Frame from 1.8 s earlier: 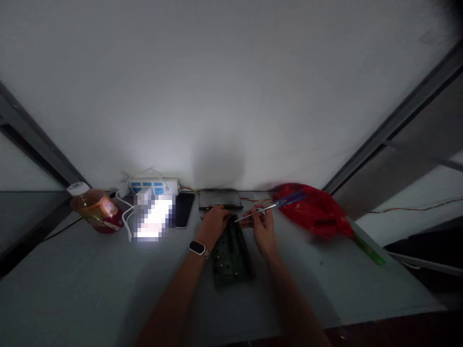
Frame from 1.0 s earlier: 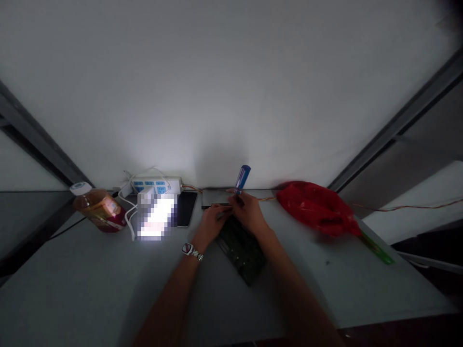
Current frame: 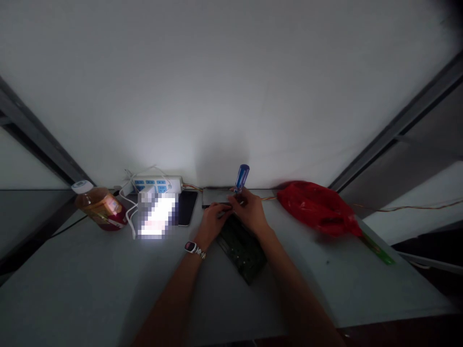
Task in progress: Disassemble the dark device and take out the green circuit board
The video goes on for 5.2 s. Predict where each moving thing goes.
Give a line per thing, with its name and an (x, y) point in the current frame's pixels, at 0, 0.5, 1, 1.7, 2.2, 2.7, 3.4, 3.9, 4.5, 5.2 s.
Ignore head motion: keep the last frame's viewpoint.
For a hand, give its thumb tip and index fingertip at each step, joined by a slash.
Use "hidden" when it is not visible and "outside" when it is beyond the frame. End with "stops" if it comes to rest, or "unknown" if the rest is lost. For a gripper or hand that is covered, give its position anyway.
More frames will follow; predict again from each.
right hand: (230, 197)/(230, 193) (231, 192)/(235, 194) (232, 193)/(239, 193) (233, 194)/(235, 194) (232, 200)/(229, 200) (232, 197)/(233, 201) (231, 199)/(229, 195) (233, 197)/(229, 199) stops

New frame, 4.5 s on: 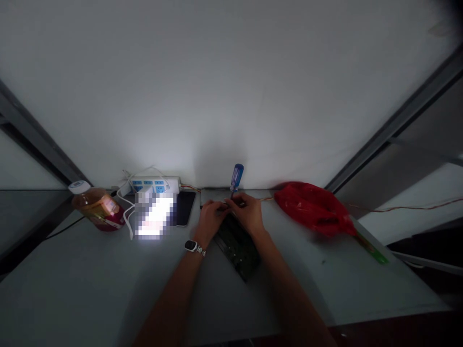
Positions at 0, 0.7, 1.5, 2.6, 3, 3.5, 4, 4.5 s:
blue-handled screwdriver: (234, 188) (236, 187) (236, 186) (257, 211) (262, 212) (259, 214) (267, 213) (266, 212)
left hand: (228, 208)/(228, 209) (229, 210)/(230, 208) (221, 209)/(226, 206) (219, 226)/(219, 225) (220, 221)/(220, 220) (216, 213)/(216, 212) (206, 217)/(210, 217) (206, 217)/(211, 216)
right hand: (228, 200)/(229, 201) (229, 198)/(230, 200) (230, 201)/(229, 203) (244, 212)/(248, 213) (241, 213)/(247, 215) (241, 211)/(246, 213) (246, 209)/(252, 212) (245, 210)/(249, 212)

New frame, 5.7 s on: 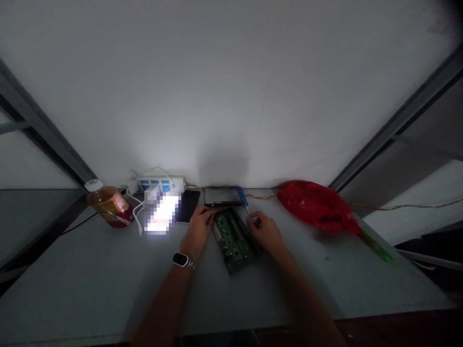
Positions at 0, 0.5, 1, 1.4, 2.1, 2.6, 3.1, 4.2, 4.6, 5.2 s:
green circuit board: (234, 239) (231, 238) (230, 237) (227, 236) (226, 212) (226, 220) (224, 223) (225, 218) (225, 210) (225, 214)
left hand: (213, 214)/(218, 212) (214, 213)/(217, 213) (220, 213)/(220, 209) (212, 207)/(217, 207) (227, 226)/(227, 205) (228, 235)/(222, 203) (224, 225)/(211, 193) (214, 219)/(206, 187) (212, 217)/(203, 186) (213, 209)/(217, 208)
right hand: (249, 220)/(249, 218) (238, 233)/(243, 234) (232, 229)/(236, 228) (228, 230)/(231, 232) (229, 218)/(228, 217) (230, 230)/(226, 216) (230, 227)/(221, 213) (239, 215)/(235, 214) (240, 217)/(235, 209) (239, 217)/(246, 212)

